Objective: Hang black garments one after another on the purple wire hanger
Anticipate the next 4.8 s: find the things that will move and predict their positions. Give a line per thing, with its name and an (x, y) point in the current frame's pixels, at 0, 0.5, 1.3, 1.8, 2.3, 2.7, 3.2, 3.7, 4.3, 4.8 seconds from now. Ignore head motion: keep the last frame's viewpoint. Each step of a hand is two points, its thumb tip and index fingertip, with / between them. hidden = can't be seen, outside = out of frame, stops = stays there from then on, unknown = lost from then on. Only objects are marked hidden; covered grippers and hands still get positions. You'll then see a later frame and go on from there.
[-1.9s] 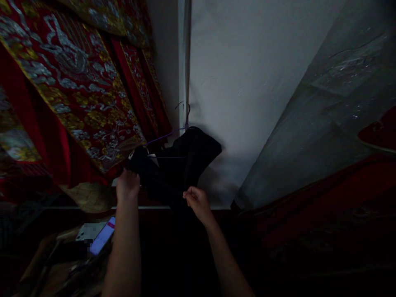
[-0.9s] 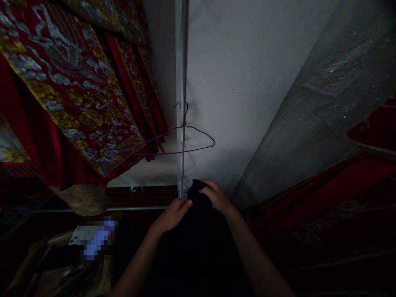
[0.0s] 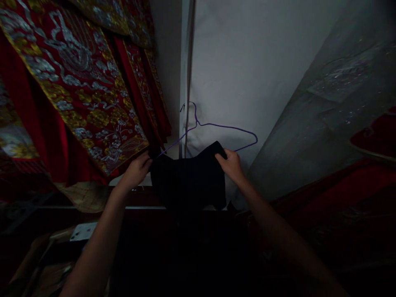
black short-sleeved dress: (189, 206) (186, 203) (196, 200) (200, 189) (203, 203) (174, 217) (167, 207) (185, 200) (173, 197) (185, 200)
purple wire hanger: (199, 137) (189, 138) (187, 137) (188, 127) (185, 140) (166, 187) (168, 144) (182, 137) stops
left hand: (153, 162)/(153, 163) (159, 143)/(165, 141) (162, 138)/(163, 131) (170, 131)/(168, 131) (186, 133)/(185, 136) (199, 176)/(203, 180) unknown
right hand: (217, 154)/(217, 159) (224, 156)/(228, 142) unknown

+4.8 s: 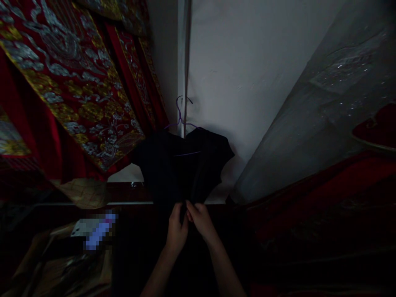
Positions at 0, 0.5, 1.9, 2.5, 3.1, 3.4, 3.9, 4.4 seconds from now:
black short-sleeved dress: (184, 194) (182, 191) (173, 197) (182, 228) (185, 212) (168, 213) (175, 211) (174, 206)
left hand: (187, 214)/(188, 206) (184, 211)/(187, 213) (128, 175)/(132, 171) (183, 195)/(185, 196) (166, 193)/(167, 197) (151, 198)/(151, 204) (134, 182)/(139, 175) (135, 152)/(141, 149)
right hand: (185, 199)/(190, 217) (183, 190)/(185, 201) (182, 190)/(183, 202) (175, 204)/(173, 194) (209, 150)/(201, 144) (189, 150)/(184, 148) (200, 155)/(195, 156) (199, 158)/(195, 160)

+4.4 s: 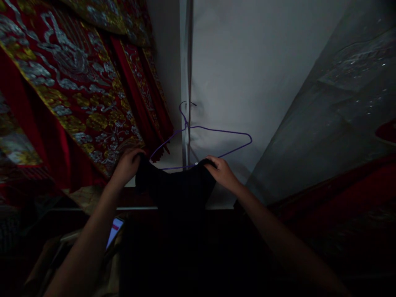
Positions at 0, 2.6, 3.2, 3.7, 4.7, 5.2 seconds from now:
black short-sleeved dress: (181, 214) (192, 193) (188, 223) (190, 193) (178, 196) (179, 196)
purple wire hanger: (190, 140) (178, 130) (176, 185) (212, 127) (190, 136) (190, 136)
left hand: (141, 158)/(147, 155) (152, 135)/(155, 140) (195, 163)/(202, 174) unknown
right hand: (205, 164)/(201, 166) (264, 133)/(228, 136) unknown

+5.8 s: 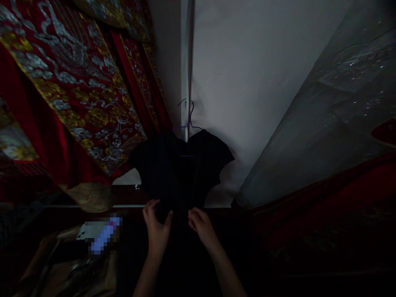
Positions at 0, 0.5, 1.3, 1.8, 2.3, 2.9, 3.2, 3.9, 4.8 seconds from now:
black short-sleeved dress: (181, 194) (185, 195) (189, 195) (186, 194) (179, 200) (191, 227) (196, 240) (194, 215) (203, 208)
left hand: (169, 212)/(159, 202) (191, 217)/(189, 221) (191, 151)/(193, 153) (182, 142)/(182, 145) unknown
right hand: (187, 210)/(189, 219) (194, 182)/(195, 190) (194, 150)/(193, 161) (189, 153)/(189, 162) (190, 193)/(191, 202) (193, 201)/(193, 194) (197, 202)/(194, 200) (206, 154)/(199, 154) (223, 148)/(229, 158)

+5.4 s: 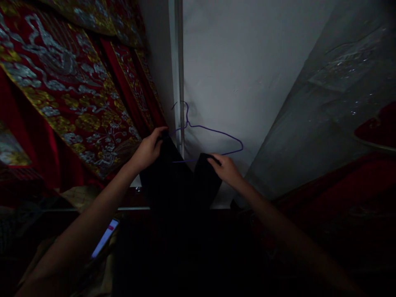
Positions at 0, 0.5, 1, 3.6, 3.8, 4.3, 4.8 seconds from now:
black short-sleeved dress: (181, 206) (189, 201) (186, 197) (181, 188) (182, 199) (170, 194) (184, 200)
purple wire hanger: (189, 139) (182, 136) (181, 135) (176, 126) (174, 137) (169, 140) (169, 140)
left hand: (163, 143)/(169, 133) (159, 139)/(162, 135) (151, 142)/(152, 137) (133, 174)/(146, 171) (143, 186)/(152, 184) (159, 203)/(158, 201) (183, 216)/(183, 209)

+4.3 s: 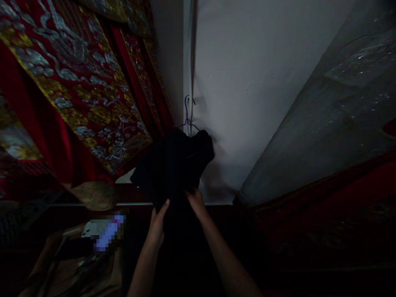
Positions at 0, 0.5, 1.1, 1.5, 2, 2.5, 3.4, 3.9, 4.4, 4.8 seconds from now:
black short-sleeved dress: (178, 190) (193, 195) (192, 192) (190, 187) (192, 198) (180, 200) (201, 234) (186, 215) (181, 201) (189, 193)
left hand: (168, 198)/(166, 197) (192, 211)/(192, 204) (191, 204)/(194, 205) (191, 199)/(193, 200) (192, 147)/(197, 144) unknown
right hand: (185, 190)/(187, 190) (193, 202)/(196, 216) (189, 193)/(194, 202) (201, 137)/(203, 145) (197, 142)/(196, 154) (187, 186)/(188, 197) (208, 177)/(208, 182) (200, 153)/(202, 158) (203, 155)/(201, 157) (225, 134)/(226, 133)

